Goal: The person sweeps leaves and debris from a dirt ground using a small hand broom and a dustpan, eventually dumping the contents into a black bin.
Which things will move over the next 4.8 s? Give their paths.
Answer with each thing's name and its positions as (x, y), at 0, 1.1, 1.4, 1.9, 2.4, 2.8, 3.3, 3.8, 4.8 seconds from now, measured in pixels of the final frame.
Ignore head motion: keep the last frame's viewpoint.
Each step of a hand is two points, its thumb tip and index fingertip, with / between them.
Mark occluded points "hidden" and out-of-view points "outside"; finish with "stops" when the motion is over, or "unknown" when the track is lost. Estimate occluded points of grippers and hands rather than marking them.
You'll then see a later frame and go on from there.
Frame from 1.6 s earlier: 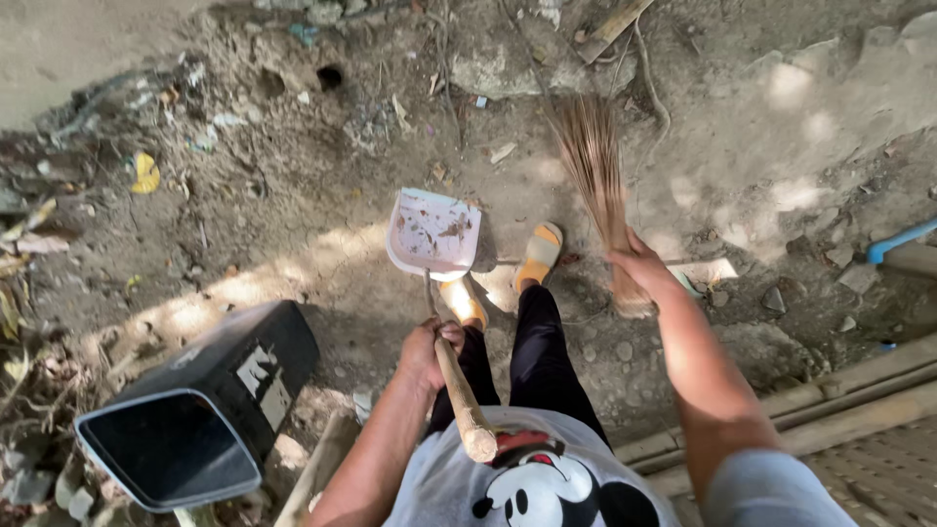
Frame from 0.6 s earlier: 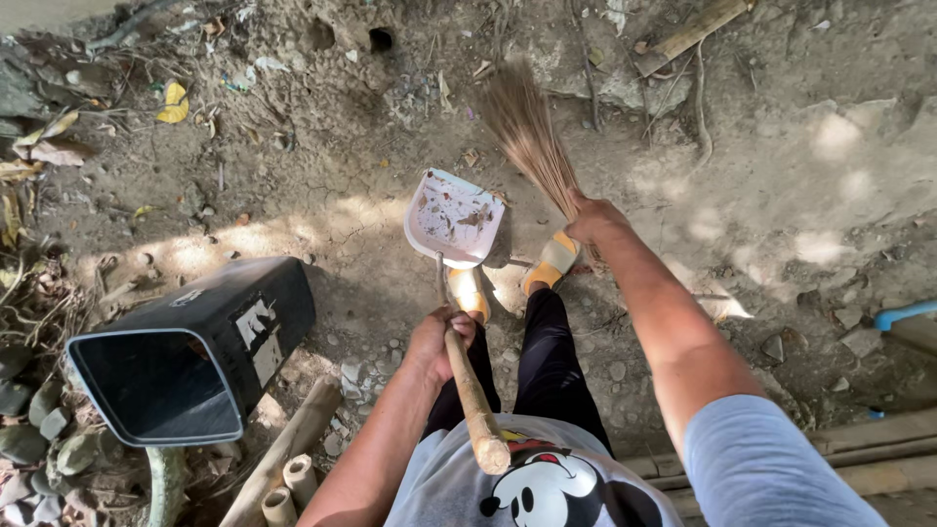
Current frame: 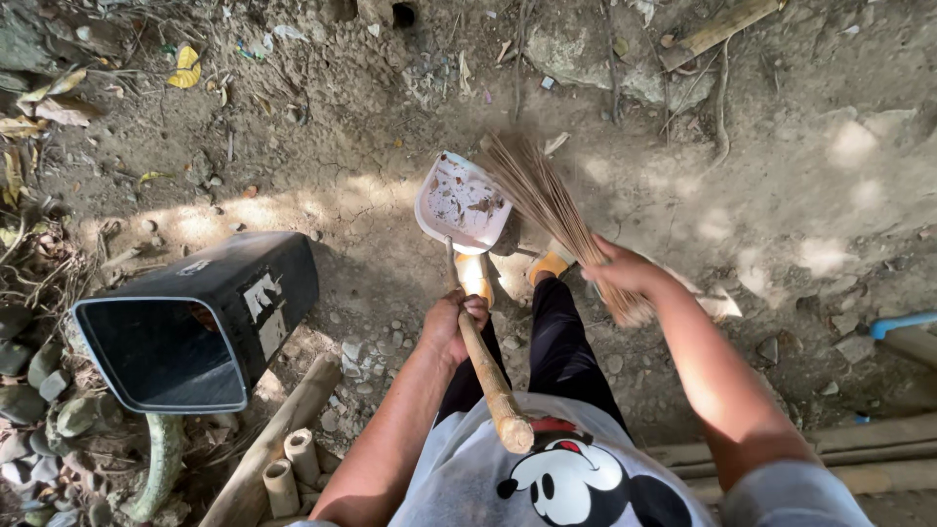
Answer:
pink dustpan with long wooden handle: (460, 211) (417, 237) (426, 236) (446, 230) (528, 227) (581, 229) (608, 252) (728, 225) (450, 228)
stick hand broom: (559, 220) (505, 269) (519, 245) (583, 274) (661, 351) (599, 333) (634, 337) (831, 303) (589, 206)
left hand: (464, 291)/(470, 292) (418, 307)/(423, 310) (410, 313)/(412, 317) (403, 324)/(404, 331) (429, 309)/(424, 316) (500, 274)/(493, 276) (522, 269)/(518, 273) (588, 270)/(591, 277) (453, 359)/(458, 375)
right hand: (581, 275)/(596, 230) (533, 326)/(541, 280) (518, 305)/(537, 273) (558, 307)/(551, 314) (632, 388)/(632, 383) (593, 366)/(574, 366) (619, 392)/(596, 380) (823, 330)/(803, 315) (649, 255)/(637, 208)

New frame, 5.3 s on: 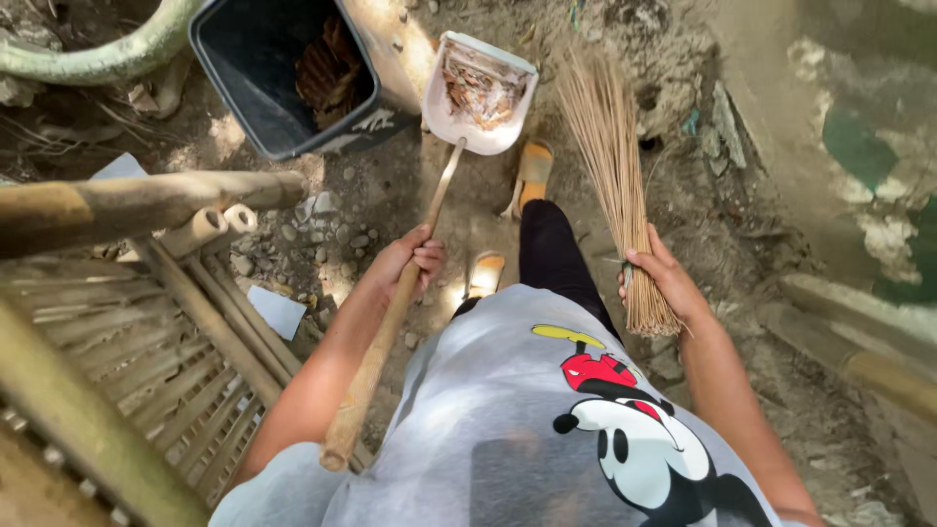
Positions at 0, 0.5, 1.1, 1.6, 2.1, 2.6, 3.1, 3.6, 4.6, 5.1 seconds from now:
pink dustpan with long wooden handle: (477, 101) outside outside outside outside outside outside outside outside outside
stick hand broom: (618, 190) outside outside outside outside outside outside outside outside outside
left hand: (426, 224)/(425, 236) (424, 61)/(427, 65) outside outside outside outside outside outside outside outside
right hand: (629, 253)/(636, 218) (637, 17)/(648, 6) outside outside outside outside outside outside outside outside

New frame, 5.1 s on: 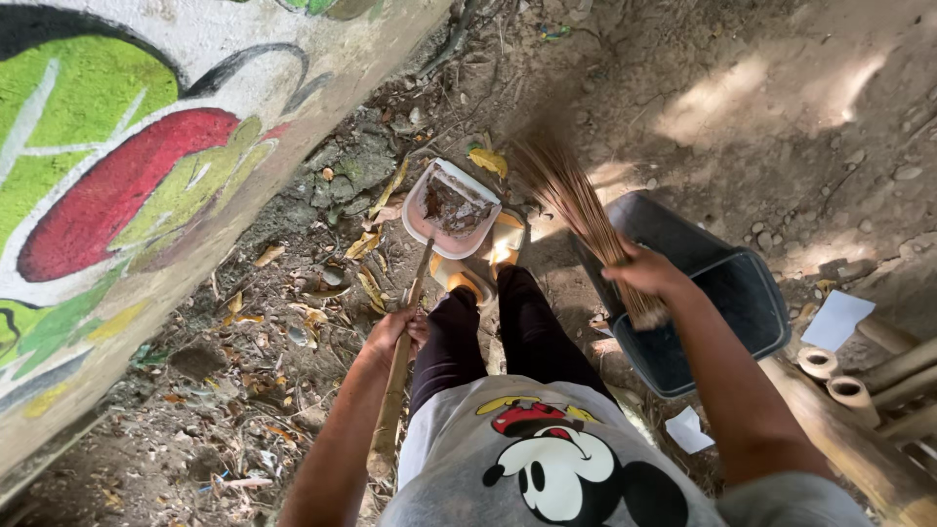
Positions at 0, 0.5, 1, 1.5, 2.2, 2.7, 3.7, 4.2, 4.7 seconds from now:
pink dustpan with long wooden handle: (448, 214) (460, 213) (450, 237) (433, 250) (438, 249) (432, 252) (432, 284) (494, 323) (564, 337)
stick hand broom: (583, 220) (557, 232) (541, 293) (535, 270) (478, 298) (479, 230) (505, 379) (592, 422) (617, 412)
broad yellow leaf: (488, 161) (488, 161) (488, 161) (488, 161) (473, 197) (466, 187) (426, 271) (479, 302) (539, 305)
left hand: (414, 309)/(413, 314) (425, 301)/(421, 308) (408, 303)/(409, 308) (414, 299)/(416, 304) (400, 301)/(402, 306) (400, 304)/(405, 309) (358, 344)/(364, 348) (393, 361)/(390, 367) (463, 354)/(464, 357)
right hand: (605, 273)/(621, 228) (571, 297)/(590, 261) (540, 334)/(558, 314) (508, 302)/(528, 290) (462, 342)/(488, 320) (456, 287)/(479, 267) (488, 410)/(513, 389) (570, 439)/(556, 428) (601, 412)/(606, 419)

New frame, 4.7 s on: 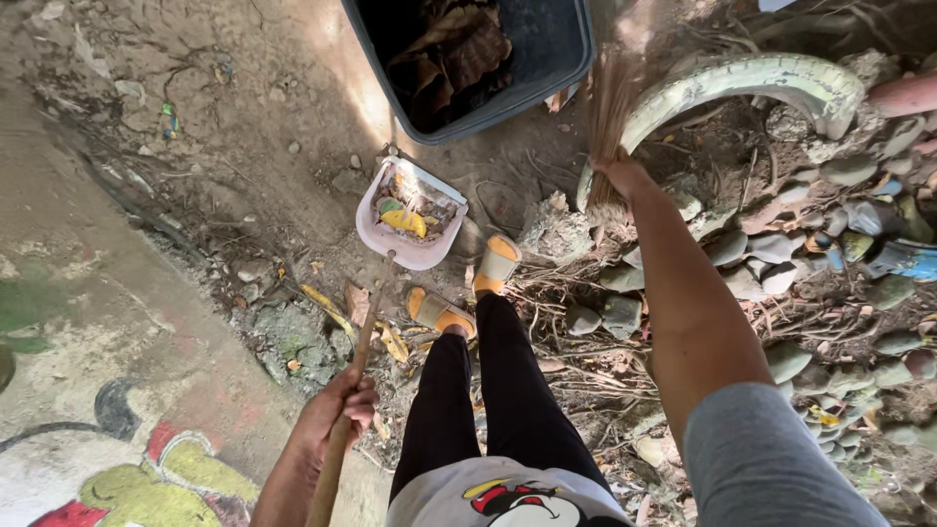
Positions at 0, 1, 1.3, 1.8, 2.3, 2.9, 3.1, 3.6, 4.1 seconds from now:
pink dustpan with long wooden handle: (410, 220) (391, 224) (397, 218) (413, 211) (408, 211) (398, 214) (393, 222) (364, 277) (344, 355)
stick hand broom: (609, 132) (566, 185) (525, 256) (604, 152) (621, 126) (584, 170) (513, 248) (469, 287) (426, 339)
broad yellow leaf: (404, 221) (392, 224) (399, 221) (409, 216) (404, 217) (397, 217) (398, 224) (384, 259) (362, 336)
left hand: (357, 370)/(367, 367) (354, 361)/(358, 367) (351, 354)/(355, 362) (364, 349)/(368, 357) (374, 341)/(380, 348) (369, 344)/(373, 354) (366, 345)/(370, 352) (342, 406)/(350, 404) (353, 435)/(362, 435)
right hand: (591, 161)/(624, 148) (568, 234)/(579, 219) (551, 315)/(568, 284) (611, 191)/(630, 147) (616, 191)/(638, 148) (590, 208)/(601, 186) (539, 296)/(544, 255) (510, 349)/(514, 300) (439, 379)/(453, 335)

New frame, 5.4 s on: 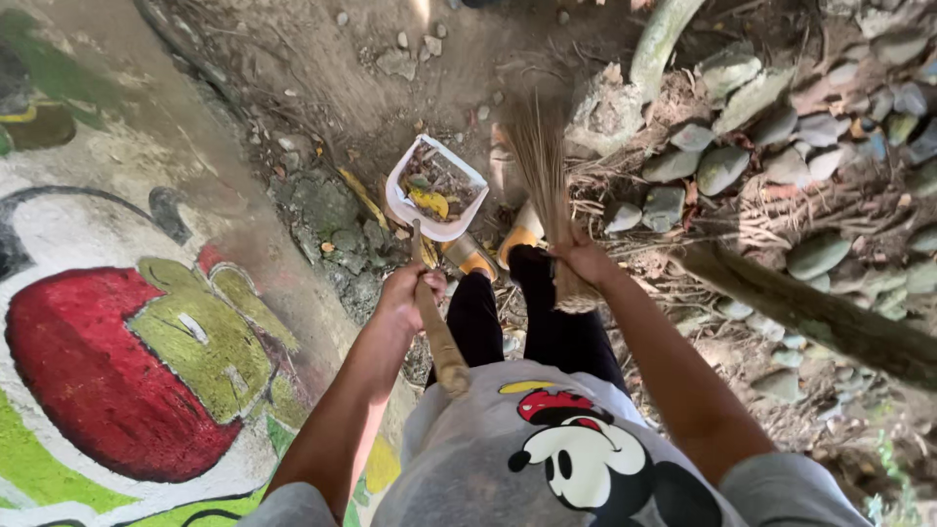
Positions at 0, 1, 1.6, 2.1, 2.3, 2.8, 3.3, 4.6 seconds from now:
pink dustpan with long wooden handle: (433, 195) (425, 188) (432, 218) (394, 283) (401, 289) (430, 294) (446, 310) (455, 381)
stick hand broom: (549, 193) (506, 178) (480, 107) (434, 199) (441, 173) (462, 180) (449, 229) (433, 222)
broad yellow leaf: (429, 202) (426, 196) (437, 224) (400, 287) (408, 292) (436, 295) (452, 311) (457, 383)
left hand: (425, 265)/(427, 268) (421, 274)/(424, 276) (488, 334)/(496, 335) (480, 402)/(488, 394) (483, 410)/(492, 403) (522, 420)/(530, 411) (518, 439)/(522, 429) (508, 483)/(515, 471)
right hand: (548, 251)/(571, 221) (526, 215)/(536, 186) (529, 134)/(503, 89) (484, 206)/(446, 176) (504, 194)/(470, 153) (529, 193)/(501, 174) (515, 257)/(483, 227) (464, 248)/(464, 216)

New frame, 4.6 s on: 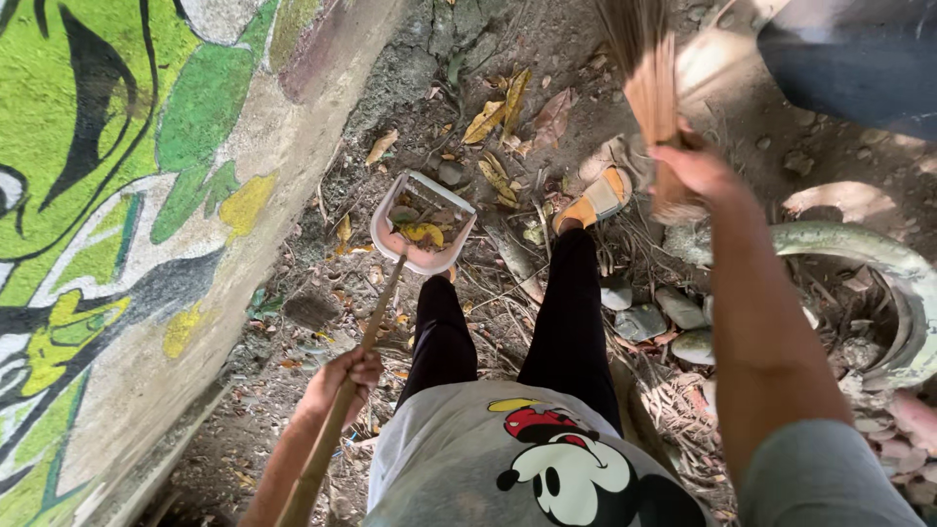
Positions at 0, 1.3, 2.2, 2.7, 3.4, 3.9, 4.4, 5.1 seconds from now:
pink dustpan with long wooden handle: (422, 228) (407, 233) (383, 261) (379, 256) (370, 268) (369, 267) (362, 269) (362, 273)
stick hand broom: (654, 100) (676, 142) (503, 301) (494, 231) (476, 300) (492, 208) (514, 247) (460, 267)
broad yellow leaf: (422, 233) (409, 237) (387, 265) hidden hidden hidden hidden hidden
pinkish-brown dry leaf: (555, 117) (555, 117) (378, 228) (387, 216) (382, 226) (376, 227) stops
left hand: (359, 352)/(374, 350) (386, 324)/(393, 335) (406, 334)/(410, 335) (381, 339)/(382, 341) (329, 367)/(335, 369) (339, 365)/(342, 368) stops
right hand: (649, 153)/(663, 134) (660, 182)/(670, 175) (534, 367)/(549, 313) (520, 293)/(526, 243) (507, 370)/(516, 314) (544, 287)/(525, 239) (549, 328)/(549, 273) (500, 342)/(504, 296)

